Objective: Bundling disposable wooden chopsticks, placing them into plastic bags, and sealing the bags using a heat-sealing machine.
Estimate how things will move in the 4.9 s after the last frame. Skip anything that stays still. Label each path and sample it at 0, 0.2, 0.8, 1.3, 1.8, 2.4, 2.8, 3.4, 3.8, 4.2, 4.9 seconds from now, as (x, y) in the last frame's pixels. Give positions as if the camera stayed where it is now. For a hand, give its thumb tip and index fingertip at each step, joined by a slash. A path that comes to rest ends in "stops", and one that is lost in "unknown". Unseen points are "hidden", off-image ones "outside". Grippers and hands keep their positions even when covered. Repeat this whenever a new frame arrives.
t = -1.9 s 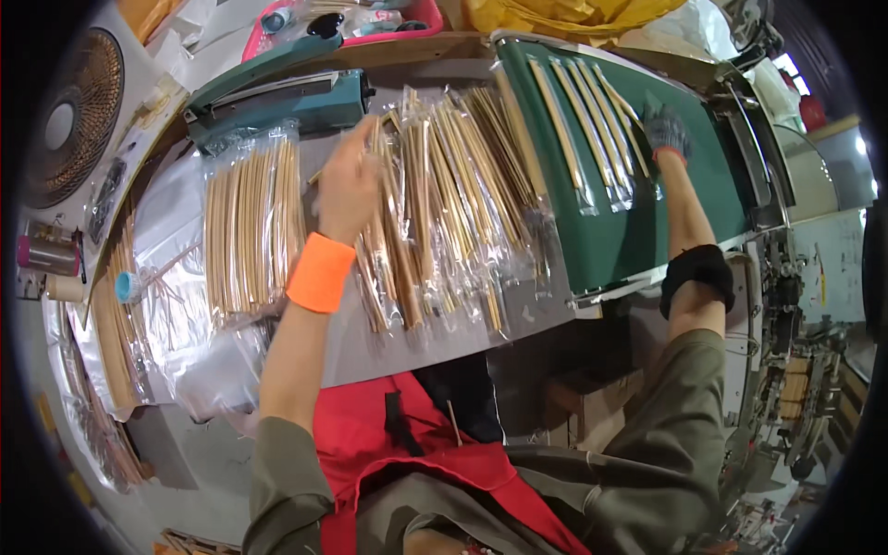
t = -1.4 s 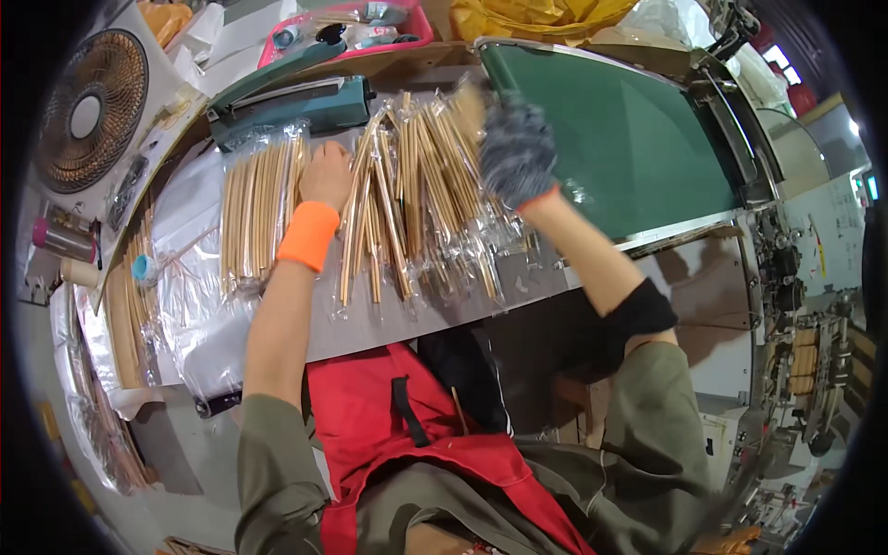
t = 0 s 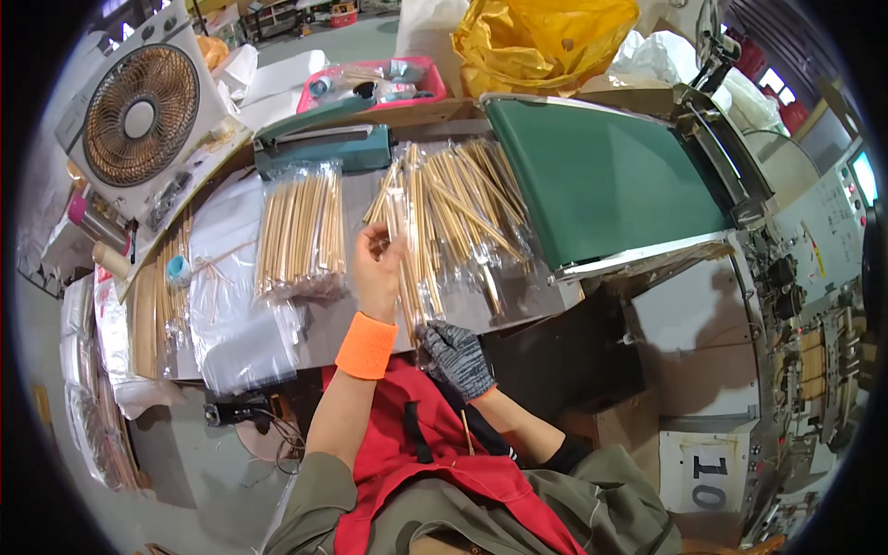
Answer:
bundle of wrapped wooden chopsticks: (447, 225) (447, 225) (447, 225) (447, 225) (447, 225) (447, 225) (447, 225) (432, 225) (400, 270) (406, 394) (392, 304)
single pair of wooden chopsticks: (408, 294) (421, 323) (570, 352) (555, 337) (294, 320) hidden hidden hidden hidden hidden hidden
left hand: (401, 235)/(386, 222) (382, 222)/(365, 211) (552, 364)/(554, 369) (535, 346)/(550, 333) (299, 305)/(296, 283) (166, 300)/(160, 301) (135, 310)/(133, 314) (401, 218)/(365, 208) (395, 257)/(384, 240) (397, 401)/(360, 353) (400, 281)/(371, 261)
right hand: (424, 335)/(420, 338) (426, 327)/(415, 330) (581, 357)/(577, 338) (728, 378)/(749, 354) (551, 32)/(554, 11) (488, 166)/(517, 156) (460, 165)/(499, 168) (449, 167)/(487, 175) (404, 251)/(407, 241) (422, 387)/(424, 360) (400, 257)/(397, 250)

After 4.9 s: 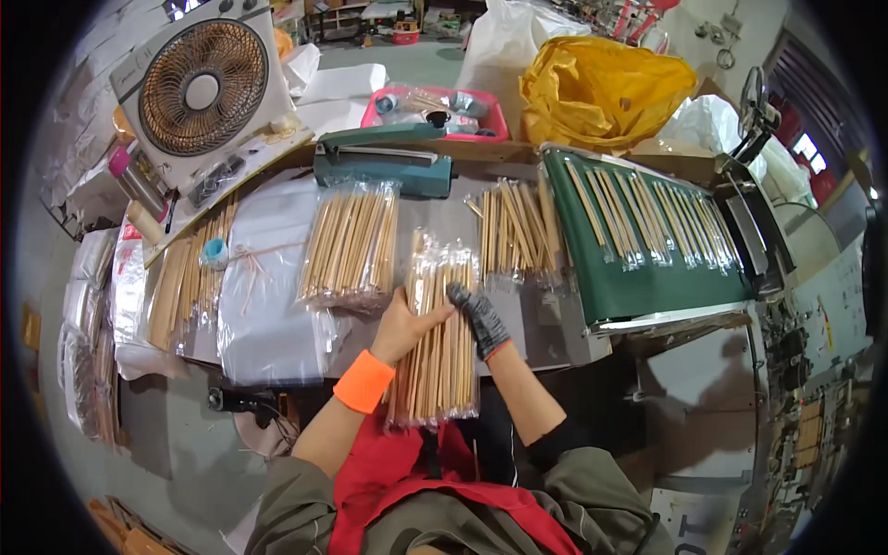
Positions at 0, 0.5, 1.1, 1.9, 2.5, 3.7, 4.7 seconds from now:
bundle of wrapped wooden chopsticks: (437, 336) (429, 423) (421, 435) (413, 430) (449, 420) (441, 421) (414, 324)
clear plastic bag: hidden hidden (276, 348) (339, 335) (451, 376) (446, 389) (416, 317)
left hand: (451, 316)/(422, 291) (435, 429)/(423, 375) (303, 378)/(300, 369) (378, 377)/(383, 376) (406, 403)/(396, 395) (375, 440)/(374, 433) (341, 327)/(351, 317)
right hand: (452, 292)/(448, 284) (449, 381)/(458, 333) (434, 373)/(422, 368) (389, 376)/(388, 349) (486, 435)/(498, 417) (532, 377)/(531, 351) (485, 318)/(473, 299)

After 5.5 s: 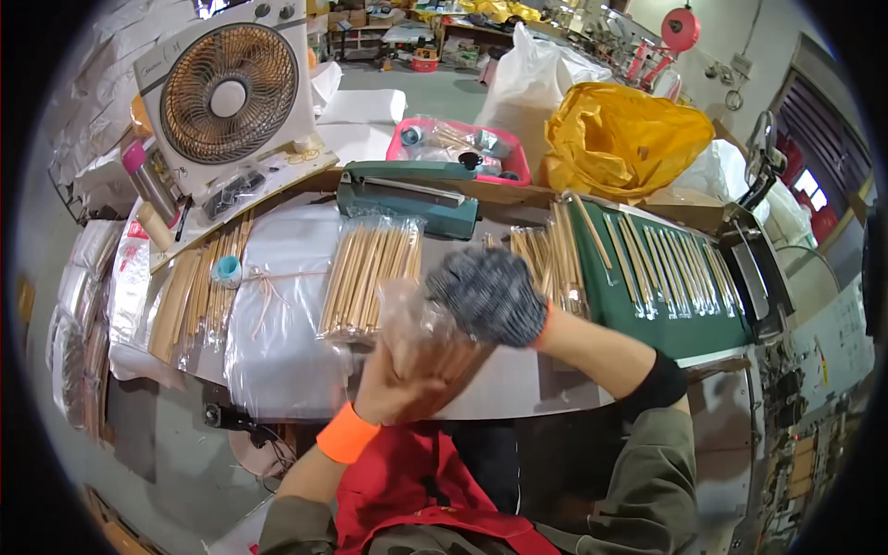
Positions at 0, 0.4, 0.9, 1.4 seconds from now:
bundle of wrapped wooden chopsticks: (430, 347) (385, 283) (392, 259) (356, 257)
clear plastic bag: (427, 340) (387, 269) (392, 255) (357, 252)
left hand: (432, 365)/(404, 312) (388, 251)/(396, 248) (388, 229)/(389, 237) (347, 240)/(338, 226)
right hand: (450, 291)/(437, 270) (440, 143)/(446, 136) (463, 192)/(468, 174) (511, 366)/(533, 342)

